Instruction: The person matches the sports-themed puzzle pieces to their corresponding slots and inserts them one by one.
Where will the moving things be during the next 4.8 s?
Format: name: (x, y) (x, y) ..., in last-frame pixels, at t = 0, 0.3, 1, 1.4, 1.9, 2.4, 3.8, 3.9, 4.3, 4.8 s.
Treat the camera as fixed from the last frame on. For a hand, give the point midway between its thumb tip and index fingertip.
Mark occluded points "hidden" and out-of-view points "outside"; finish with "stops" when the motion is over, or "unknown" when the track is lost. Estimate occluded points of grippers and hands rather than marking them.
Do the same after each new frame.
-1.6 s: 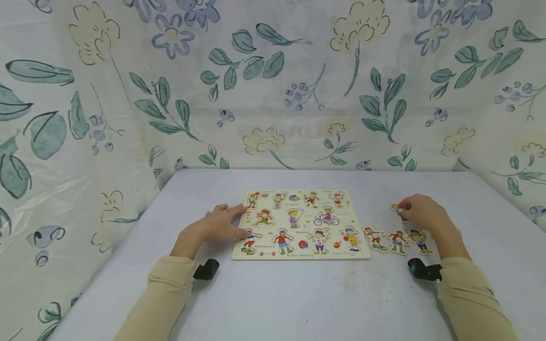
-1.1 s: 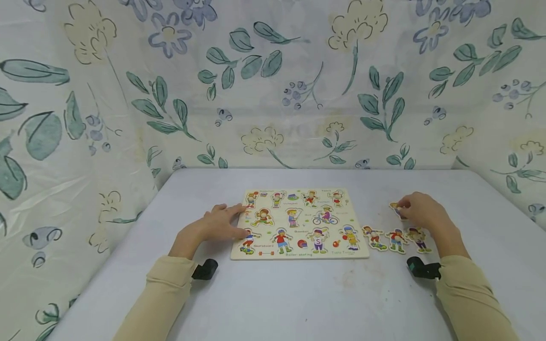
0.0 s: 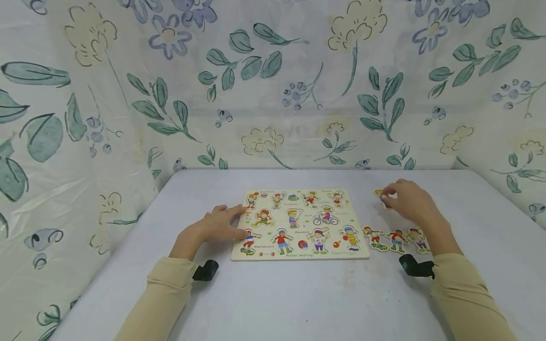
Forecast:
jump-rope child puzzle piece: (382, 194) (372, 194) (346, 202) (336, 204) (319, 205) (307, 208) (292, 216) stops
right hand: (366, 199) (356, 197) (330, 204) (320, 206) (305, 208) (291, 210) (277, 218) stops

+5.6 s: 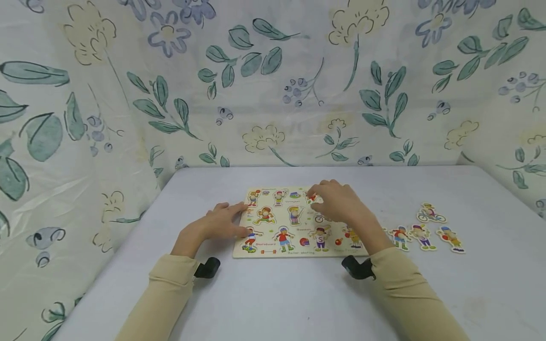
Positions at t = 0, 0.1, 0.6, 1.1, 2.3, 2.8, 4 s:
bicycle rider puzzle piece: (431, 214) (431, 214) (431, 214) (431, 214) (428, 213) (427, 214) (409, 198)
right hand: (296, 200) (302, 194) (341, 174) (378, 181) (409, 210) (409, 213) (387, 197)

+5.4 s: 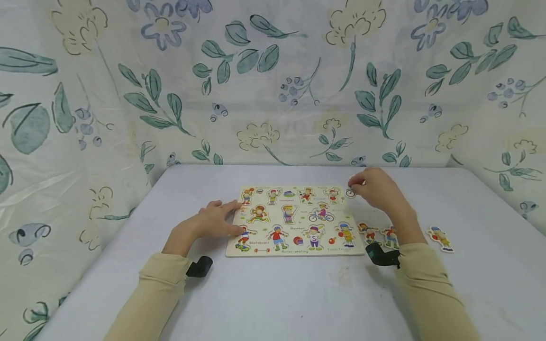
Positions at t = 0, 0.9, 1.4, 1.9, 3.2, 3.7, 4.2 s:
bicycle rider puzzle piece: (357, 190) (321, 212) stops
right hand: (336, 188) (304, 208) (300, 212) stops

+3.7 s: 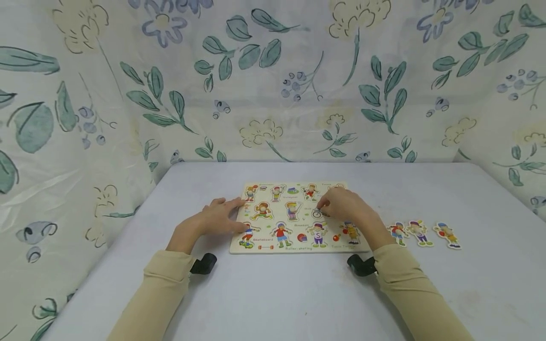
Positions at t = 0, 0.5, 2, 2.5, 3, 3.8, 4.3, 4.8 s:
skateboarder puzzle piece: (374, 233) (374, 233) (374, 233) (374, 233) (375, 232) (375, 231) (374, 228) (368, 218)
right hand: (306, 209) (303, 208) (341, 214) (351, 226) (356, 231) (356, 229) (354, 225) (348, 218)

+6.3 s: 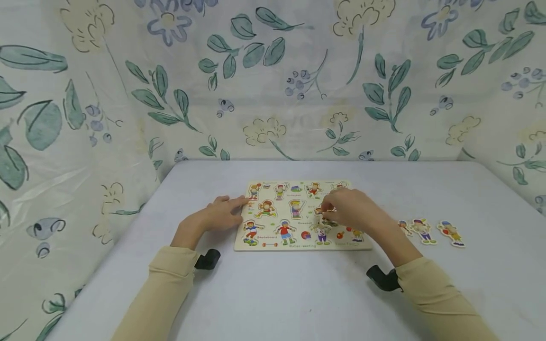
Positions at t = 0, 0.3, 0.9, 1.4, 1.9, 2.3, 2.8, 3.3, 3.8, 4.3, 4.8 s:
skateboarder puzzle piece: (325, 218) (315, 217) (289, 217) (268, 222) (254, 229) (252, 235) stops
right hand: (308, 216) (297, 215) (272, 215) (251, 221) (239, 225) (238, 229) (236, 229) (238, 230) (236, 223) (243, 214) (275, 208)

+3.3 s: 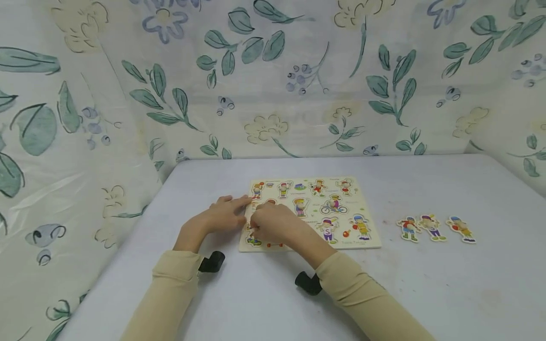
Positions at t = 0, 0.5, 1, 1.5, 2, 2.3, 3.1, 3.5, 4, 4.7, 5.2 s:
right hand: (241, 230) (240, 223) (246, 215) (279, 207) (315, 204) (329, 203) (373, 209) (387, 220) (389, 227) (390, 227) (386, 222)

